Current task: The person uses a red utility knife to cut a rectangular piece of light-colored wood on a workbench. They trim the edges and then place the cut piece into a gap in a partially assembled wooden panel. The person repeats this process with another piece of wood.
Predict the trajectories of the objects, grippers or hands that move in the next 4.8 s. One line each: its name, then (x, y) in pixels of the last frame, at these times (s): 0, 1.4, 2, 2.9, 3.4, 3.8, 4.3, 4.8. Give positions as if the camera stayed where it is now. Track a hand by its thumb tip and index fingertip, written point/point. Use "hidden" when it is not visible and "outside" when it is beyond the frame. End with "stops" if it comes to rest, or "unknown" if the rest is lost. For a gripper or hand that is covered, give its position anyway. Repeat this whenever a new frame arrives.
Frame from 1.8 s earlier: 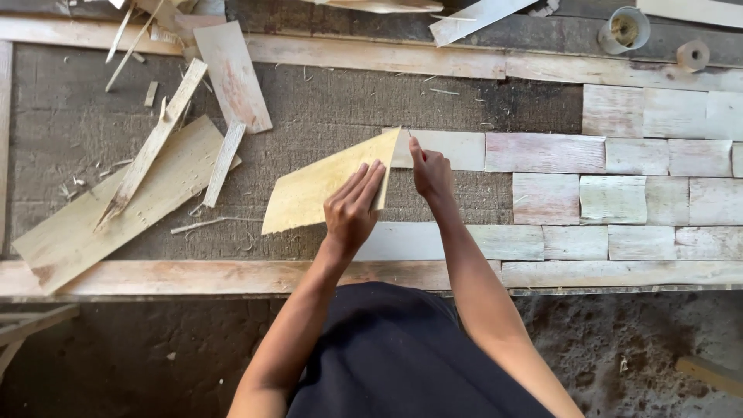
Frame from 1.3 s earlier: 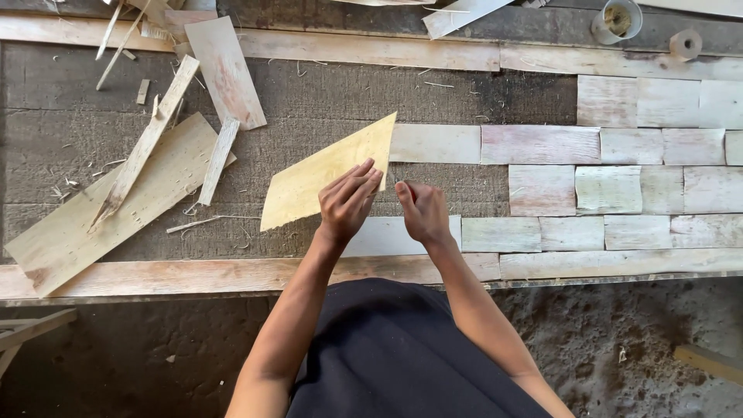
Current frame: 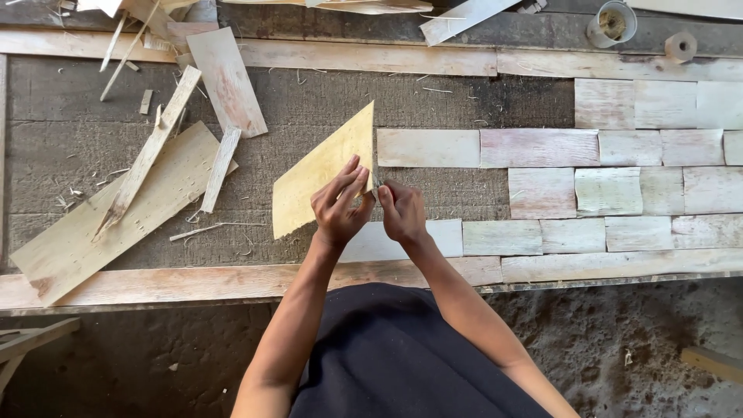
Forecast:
red utility knife: (381, 188) (347, 155) (390, 219) (393, 219) (409, 202) (412, 189) (407, 161) (408, 149)
shorter yellowish wood veneer sheet: (324, 173) (281, 162) (310, 189) (316, 195) (321, 193) (323, 189) (321, 185) (321, 183)
left hand: (366, 182)/(372, 172) (310, 166)/(317, 156) (369, 203)/(374, 204) (374, 206)/(379, 206) (384, 209)/(388, 211) (383, 205)/(386, 209) (381, 196)/(386, 196) (382, 195)/(387, 195)
right hand: (379, 185)/(388, 208) (332, 148)/(349, 179) (386, 215)/(395, 245) (388, 213)/(399, 243) (403, 191)/(411, 224) (404, 179)/(413, 214) (402, 157)/(415, 193) (405, 148)/(414, 183)

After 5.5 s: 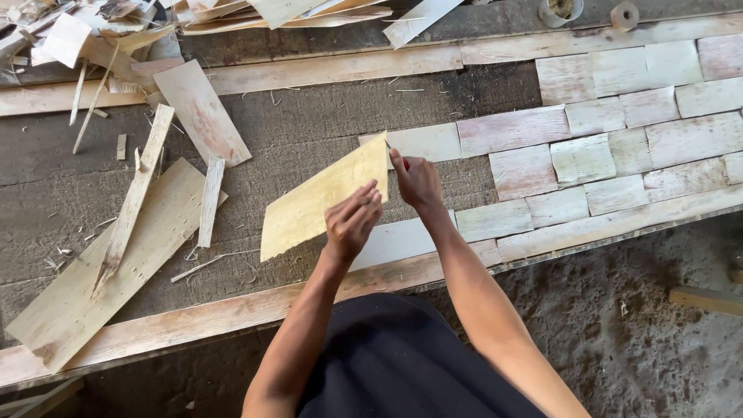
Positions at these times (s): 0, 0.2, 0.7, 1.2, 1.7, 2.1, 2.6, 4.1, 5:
red utility knife: (397, 157) (394, 167) (415, 187) (419, 193) (395, 204) (391, 196) (402, 178) (419, 202) (398, 221)
shorter yellowish wood veneer sheet: (324, 200) (320, 198) (325, 206) (335, 215) (323, 224) (323, 227) (322, 220) (327, 225) (315, 282)
left hand: (379, 201)/(384, 199) (373, 202)/(379, 201) (388, 209)/(390, 212) (398, 251)/(388, 178) (363, 234)/(390, 210) (368, 227)/(384, 218) (367, 218)/(381, 210) (378, 231)/(391, 221) (359, 228)/(367, 226)
right hand: (391, 153)/(407, 185) (383, 161)/(402, 194) (422, 161)/(401, 184) (392, 189)/(394, 192) (398, 188)/(396, 223) (380, 190)/(401, 217) (400, 168)/(407, 198) (420, 169)/(398, 189) (370, 226)/(373, 215)

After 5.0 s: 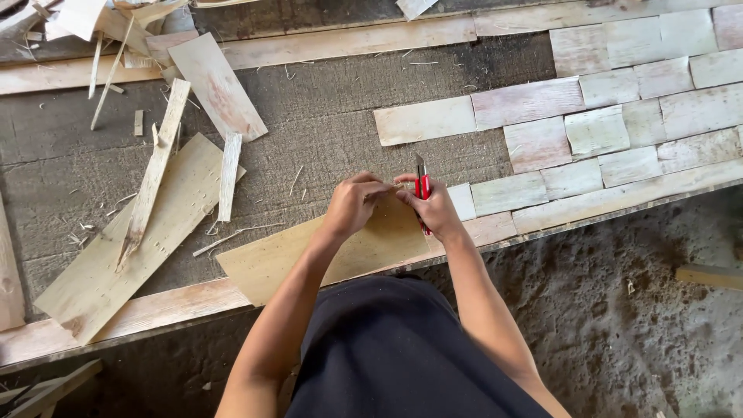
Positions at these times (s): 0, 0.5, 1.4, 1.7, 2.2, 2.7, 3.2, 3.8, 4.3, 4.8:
red utility knife: (423, 188) (391, 197) (488, 182) (518, 173) (539, 178) (525, 150) (521, 150) (519, 152) (540, 128) (571, 74)
shorter yellowish wood veneer sheet: (342, 250) (310, 265) (394, 200) (433, 184) (470, 184) (452, 163) (451, 162) (451, 162) (465, 130) (497, 73)
left hand: (384, 195)/(393, 192) (352, 201)/(356, 200) (326, 200)/(297, 189) (372, 185)/(343, 174) (411, 187)/(381, 185) (390, 183)/(365, 174) (390, 182)/(368, 169) (390, 184)/(371, 172) (393, 155)/(381, 139) (421, 99)/(411, 82)
right hand: (395, 193)/(397, 183) (367, 206)/(369, 198) (468, 180)/(474, 191) (501, 169)/(506, 181) (526, 182)/(524, 180) (511, 157)/(512, 155) (509, 158)/(510, 155) (510, 160)/(511, 156) (525, 133)/(527, 129) (558, 77)/(556, 76)

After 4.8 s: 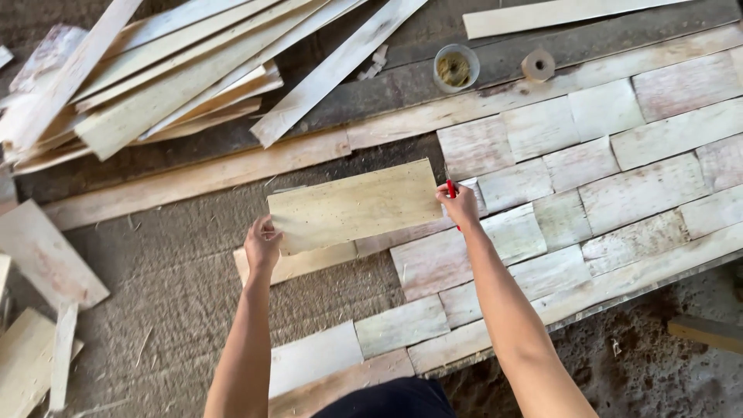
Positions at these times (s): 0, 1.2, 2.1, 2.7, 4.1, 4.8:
red utility knife: (452, 190) (456, 156) (455, 160) (424, 201) (391, 289) (355, 307)
shorter yellowish wood veneer sheet: (355, 207) (371, 175) stops
left hand: (282, 236)/(269, 218) (303, 202)/(291, 185) (306, 205)/(298, 189) (357, 234)/(361, 210) (295, 321)/(294, 304) outside
right hand: (437, 196)/(438, 191) (445, 163)/(445, 159) (447, 164)/(446, 162) (418, 204)/(427, 187) (384, 298)/(394, 284) (336, 330)/(358, 320)

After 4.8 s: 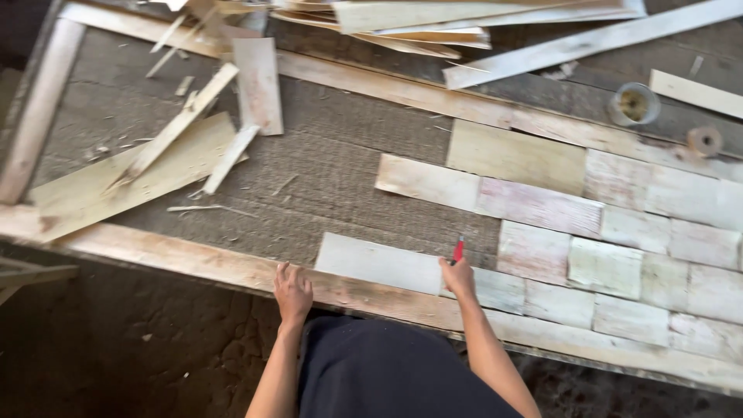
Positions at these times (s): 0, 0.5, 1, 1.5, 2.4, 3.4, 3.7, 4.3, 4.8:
red utility knife: (459, 251) (379, 223) (345, 236) (326, 217) (371, 235) (504, 248) stops
longer yellowish wood veneer sheet: (135, 178) (135, 178) (169, 186) (129, 163) (269, 216) (383, 224) (393, 228) stops
left hand: (305, 282)/(304, 270) (203, 238)/(197, 224) (171, 199)/(167, 176) (98, 135)/(108, 136) (255, 196)/(261, 165) (317, 219)/(290, 200) (330, 223)/(305, 203) (338, 221)/(312, 202) (337, 222)/(311, 205)
right hand: (436, 260)/(451, 265) (366, 229)/(372, 234) (335, 247)/(339, 254) (318, 224)/(321, 234) (352, 230)/(357, 236) (484, 254)/(492, 249) (494, 256)/(497, 252) stops

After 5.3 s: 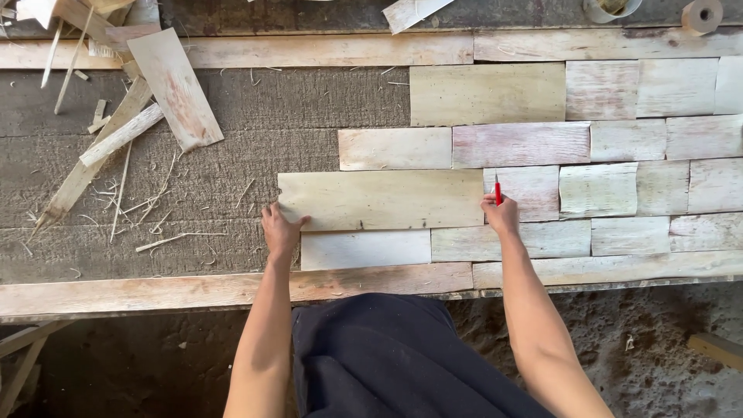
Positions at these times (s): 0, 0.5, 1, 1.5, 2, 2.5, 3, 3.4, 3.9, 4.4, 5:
red utility knife: (498, 192) (498, 193) (477, 198) (385, 193) (379, 190) (380, 188) (380, 188) (380, 188) (461, 205) (499, 206) (509, 200)
left hand: (310, 218)/(278, 205) (308, 219)/(277, 204) (311, 208)/(303, 188) (322, 216)/(324, 195) (342, 221)/(349, 199) (340, 224)/(348, 200) (340, 224)/(348, 200) (339, 225)/(348, 200) (347, 233)/(348, 198) (351, 233)/(349, 199) (353, 231)/(351, 199)
right hand: (482, 204)/(484, 198) (482, 204)/(485, 198) (461, 206)/(465, 203) (380, 207)/(385, 207) (372, 202)/(380, 202) (374, 203)/(381, 201) (374, 203)/(383, 199) (374, 204)/(384, 197) (449, 215)/(455, 213) (481, 218)/(489, 219) (489, 212)/(496, 214)

